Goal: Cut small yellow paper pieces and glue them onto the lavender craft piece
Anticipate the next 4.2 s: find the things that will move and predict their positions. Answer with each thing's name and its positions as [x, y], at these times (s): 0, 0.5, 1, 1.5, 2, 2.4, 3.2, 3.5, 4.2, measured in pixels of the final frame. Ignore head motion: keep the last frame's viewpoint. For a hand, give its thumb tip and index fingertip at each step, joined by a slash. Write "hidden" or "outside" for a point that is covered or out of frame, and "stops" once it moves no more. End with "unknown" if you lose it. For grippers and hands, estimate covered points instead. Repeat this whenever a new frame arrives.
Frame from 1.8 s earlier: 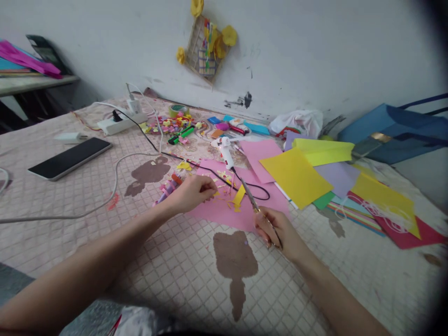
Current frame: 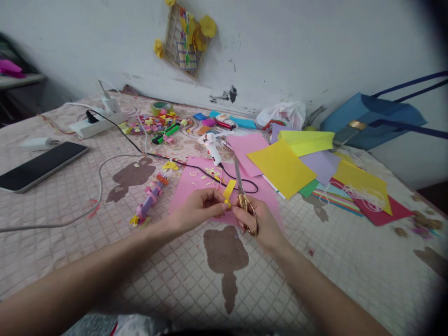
gold-handled scissors: [242, 197] [245, 196] [244, 198] [231, 212] [229, 211] [230, 212] [230, 211] [237, 204] [247, 195]
small yellow paper piece: [228, 204] [227, 202] [228, 205] [215, 186] [215, 186] [214, 186] [214, 185] [219, 190] [229, 203]
left hand: [230, 207]/[226, 208] [228, 203]/[224, 206] [229, 204]/[224, 208] [216, 186]/[211, 190] [215, 186]/[213, 190] [215, 186]/[212, 189] [215, 185]/[211, 189] [218, 189]/[214, 193] [228, 203]/[225, 207]
right hand: [232, 208]/[234, 212] [234, 204]/[235, 211] [232, 204]/[236, 213] [223, 217]/[233, 230] [224, 216]/[233, 231] [224, 216]/[234, 230] [225, 216]/[235, 231] [226, 211]/[230, 219] [235, 203]/[234, 209]

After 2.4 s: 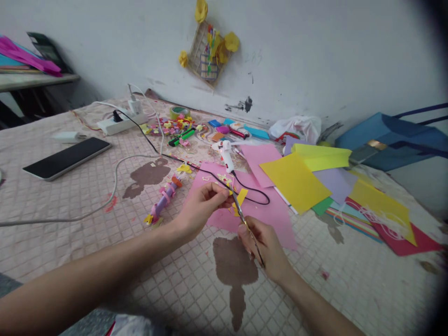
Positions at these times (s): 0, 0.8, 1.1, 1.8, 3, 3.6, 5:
gold-handled scissors: [244, 221] [244, 220] [251, 214] [263, 206] [245, 218] [244, 218] [247, 215]
small yellow paper piece: [230, 193] [231, 192] [235, 198] [243, 212] [232, 193] stops
left hand: [231, 194]/[227, 196] [232, 193]/[226, 196] [234, 197]/[229, 201] [244, 212]/[239, 216] [234, 197]/[231, 202] stops
right hand: [238, 225]/[246, 241] [239, 225]/[247, 242] [240, 220]/[243, 229] [249, 213]/[248, 219] [239, 225]/[247, 239] [238, 223]/[245, 239] [242, 222]/[246, 237]

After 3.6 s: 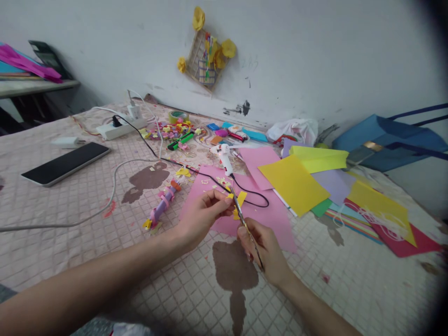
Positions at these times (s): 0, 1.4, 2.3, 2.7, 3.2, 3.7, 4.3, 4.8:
gold-handled scissors: [243, 221] [246, 218] [263, 209] [249, 212] [255, 211] [260, 206] [261, 208] [261, 210]
small yellow paper piece: [231, 196] [231, 196] [214, 211] hidden hidden hidden hidden hidden
small yellow paper piece: [236, 217] [236, 217] [236, 217] [236, 217] [236, 217] [246, 211] [246, 216] [244, 222]
left hand: [234, 200]/[230, 205] [233, 200]/[228, 204] [211, 206]/[209, 213] [218, 201]/[219, 206] [237, 217]/[234, 217] [240, 212]/[244, 215] [248, 219]/[245, 215] [246, 223]/[241, 225]
right hand: [237, 227]/[244, 242] [241, 225]/[246, 240] [254, 213]/[256, 220] [247, 221]/[246, 221] [248, 214]/[249, 217] [248, 215]/[247, 216] [248, 218]/[250, 222] [248, 219]/[250, 225]

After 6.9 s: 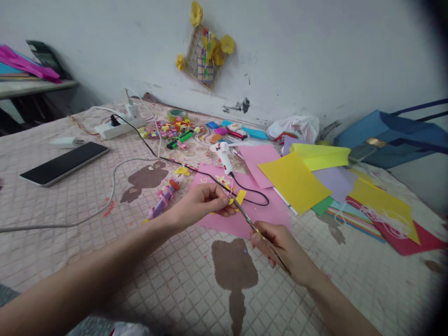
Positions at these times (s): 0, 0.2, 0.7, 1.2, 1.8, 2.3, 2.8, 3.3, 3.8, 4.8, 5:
right hand: [248, 234]/[262, 248] [247, 233]/[263, 249] [247, 234]/[265, 248] [249, 233]/[250, 249] [245, 232]/[255, 248] [244, 232]/[257, 247] [244, 230]/[251, 248] [240, 231]/[252, 247] stops

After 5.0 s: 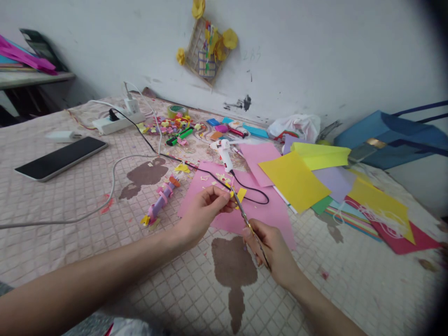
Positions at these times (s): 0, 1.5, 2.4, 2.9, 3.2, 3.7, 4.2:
gold-handled scissors: [249, 226] [258, 227] [261, 229] [262, 231] [263, 231] [262, 232] [257, 215]
small yellow paper piece: [232, 194] [234, 198] [234, 205] [234, 207] [234, 208] [233, 210] [241, 226]
left hand: [232, 196]/[230, 200] [235, 198]/[230, 201] [234, 204]/[229, 208] [234, 207]/[228, 208] [234, 208]/[228, 209] [233, 208]/[227, 210] [243, 225]/[237, 228]
right hand: [238, 231]/[252, 245] [249, 230]/[264, 246] [261, 237]/[269, 249] [260, 239]/[274, 251] [256, 239]/[274, 251] [257, 241]/[276, 251] [245, 226]/[248, 233]

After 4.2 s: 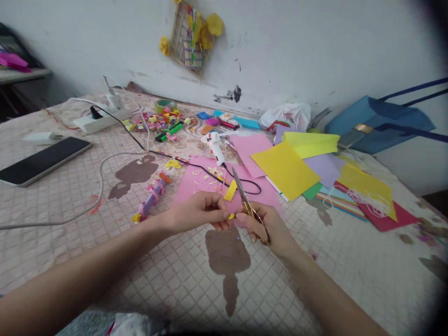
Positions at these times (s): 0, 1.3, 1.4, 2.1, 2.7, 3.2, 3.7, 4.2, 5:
gold-handled scissors: [247, 205] [249, 201] [249, 201] [247, 201] [247, 201] [247, 202] [247, 201] [247, 200] [265, 191]
small yellow paper piece: [232, 217] [233, 213] [233, 213] [234, 212] [234, 213] [235, 213] [234, 212] [234, 213] [229, 204]
left hand: [233, 215]/[228, 219] [233, 212]/[227, 216] [233, 213]/[228, 216] [234, 216]/[232, 215] [234, 213]/[231, 216] [235, 213]/[232, 217] [235, 213]/[232, 217] [235, 214]/[230, 218] [227, 203]/[225, 209]
right hand: [235, 217]/[240, 223] [239, 209]/[246, 222] [239, 208]/[246, 221] [238, 213]/[246, 223] [239, 214]/[245, 223] [240, 214]/[247, 224] [239, 213]/[246, 222] [239, 213]/[247, 222] [265, 199]/[269, 202]

